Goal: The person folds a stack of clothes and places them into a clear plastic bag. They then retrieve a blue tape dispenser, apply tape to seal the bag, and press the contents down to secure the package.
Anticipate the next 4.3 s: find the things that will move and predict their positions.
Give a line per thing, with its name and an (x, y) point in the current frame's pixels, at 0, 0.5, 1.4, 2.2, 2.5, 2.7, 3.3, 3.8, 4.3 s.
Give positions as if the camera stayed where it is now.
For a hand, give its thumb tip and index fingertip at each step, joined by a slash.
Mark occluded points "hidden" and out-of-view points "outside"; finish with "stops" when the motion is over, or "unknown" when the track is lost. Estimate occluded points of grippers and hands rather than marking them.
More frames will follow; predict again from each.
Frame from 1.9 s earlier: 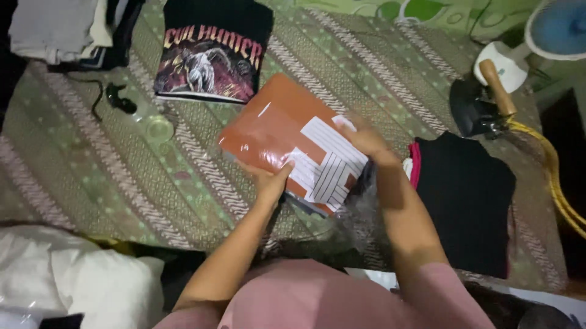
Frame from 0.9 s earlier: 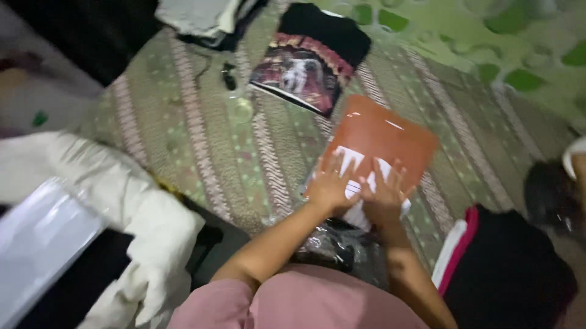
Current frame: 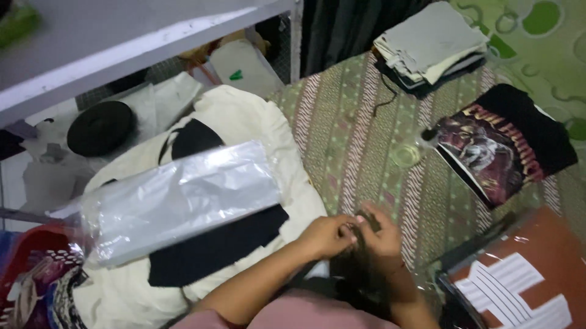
blue tape dispenser: hidden outside outside outside outside (96, 99) (339, 158) (465, 202) (585, 237)
left hand: (349, 240)/(354, 228) (198, 170)/(202, 156) (41, 121)/(11, 113) (56, 124)/(49, 119) (40, 128)/(59, 120) (99, 128)/(116, 123) (342, 170)/(322, 157) (442, 214)/(423, 194) (549, 254)/(531, 219)
right hand: (363, 223)/(367, 207) (269, 168)/(269, 157) outside/(10, 51) outside (47, 108)/(58, 70) (122, 136)/(127, 97) (337, 201)/(359, 172) (438, 240)/(464, 232) (536, 263)/(563, 270)

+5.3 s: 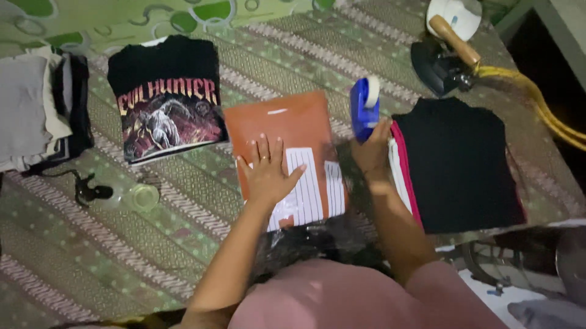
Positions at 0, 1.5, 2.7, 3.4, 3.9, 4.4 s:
clear plastic bag of folded clothes: (286, 164) (295, 141) (305, 134) (300, 135) (298, 134) (298, 130)
blue tape dispenser: (365, 108) (384, 116) stops
left hand: (305, 170)/(279, 142) (271, 193)/(259, 193) (267, 226)/(269, 239) (264, 242)/(262, 248) (259, 242)/(258, 246) (267, 234)/(250, 226)
right hand: (350, 137)/(384, 117) (334, 181)/(345, 175) (349, 197)/(354, 195) (325, 189)/(329, 192) (316, 205)/(327, 215) (337, 219)/(339, 213)

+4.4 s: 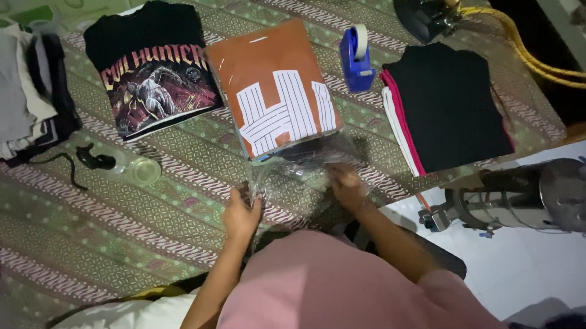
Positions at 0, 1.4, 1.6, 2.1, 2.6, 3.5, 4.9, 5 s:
clear plastic bag of folded clothes: (277, 94) (249, 144) (247, 135) (258, 111) (252, 112) (265, 53) (284, 108) (285, 104)
left hand: (261, 198)/(244, 194) (109, 157)/(118, 129) (184, 167)/(115, 101) (174, 99)/(175, 104) (171, 84)/(172, 94) (203, 50)/(206, 53) (264, 221)/(257, 205) (264, 213)/(259, 196)
right hand: (328, 177)/(329, 170) (366, 41)/(354, 28) (357, 30)/(344, 19) (368, 8)/outside (312, 17)/(300, 34) (333, 28)/(333, 18) (121, 178)/(111, 135) (125, 179)/(111, 144)

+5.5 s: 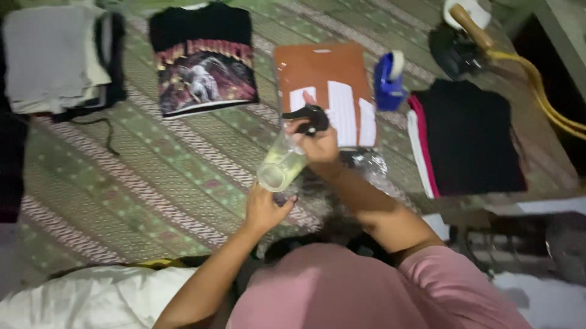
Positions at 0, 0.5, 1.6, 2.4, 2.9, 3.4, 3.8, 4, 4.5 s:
clear plastic bag of folded clothes: (328, 99) (334, 102) (350, 103) (349, 105) (345, 94) (351, 96) (349, 100) stops
clear spray bottle with black trigger: (288, 153) (418, 203) (373, 226) (368, 216) (346, 208) (352, 204) (355, 219) (356, 209) (352, 206)
left hand: (294, 202)/(281, 189) (315, 173)/(321, 166) (319, 148)/(321, 143) (337, 145)/(332, 142) (341, 138)/(338, 137) (350, 140)/(354, 135) (347, 146)/(352, 141) (347, 150)/(352, 145) (353, 154)/(358, 148)
right hand: (295, 143)/(300, 108) (386, 191)/(392, 174) (337, 211)/(339, 192) (346, 188)/(352, 180) (336, 181)/(341, 182) (351, 175)/(356, 173) (348, 192)/(352, 191) (359, 187)/(361, 191) (339, 185)/(345, 177)

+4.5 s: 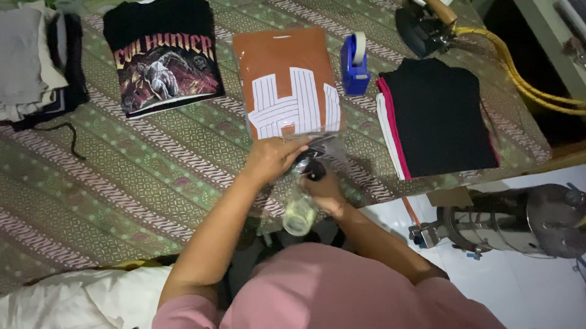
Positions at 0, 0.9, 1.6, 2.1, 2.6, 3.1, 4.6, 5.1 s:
clear plastic bag of folded clothes: (288, 91) (299, 93) (297, 90) (298, 94) (302, 96) (296, 70) stops
clear spray bottle with black trigger: (304, 201) (195, 131) (185, 120) stops
left hand: (302, 149)/(307, 141) (276, 213)/(270, 207) (278, 158)/(268, 163) (272, 163)/(269, 168) (235, 106)/(233, 111) (210, 45)/(212, 54) (213, 24)/(221, 34) (206, 27)/(216, 41)
right hand: (297, 180)/(304, 171) (188, 118)/(188, 91) (327, 112)/(348, 95) (351, 156)/(354, 167) (381, 90)/(383, 96) (389, 5)/(388, 18) (343, 62)/outside (386, 26)/outside

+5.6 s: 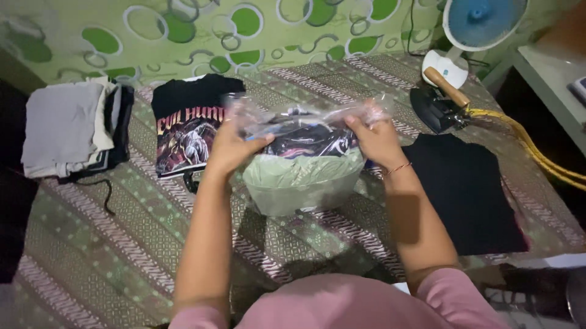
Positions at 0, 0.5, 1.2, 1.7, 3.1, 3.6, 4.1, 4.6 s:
left hand: (272, 140)/(260, 118) (262, 140)/(264, 141) (259, 138)/(263, 137) (262, 140)/(267, 136) (228, 129)/(231, 141) (212, 134)/(218, 127) (209, 136)/(213, 135) (222, 157)/(222, 149)
right hand: (349, 123)/(349, 123) (353, 126)/(346, 144) (319, 143)/(346, 133) (316, 144)/(331, 128) (393, 99)/(398, 75) (399, 121)/(381, 109) (393, 129)/(379, 112) (395, 123)/(389, 122)

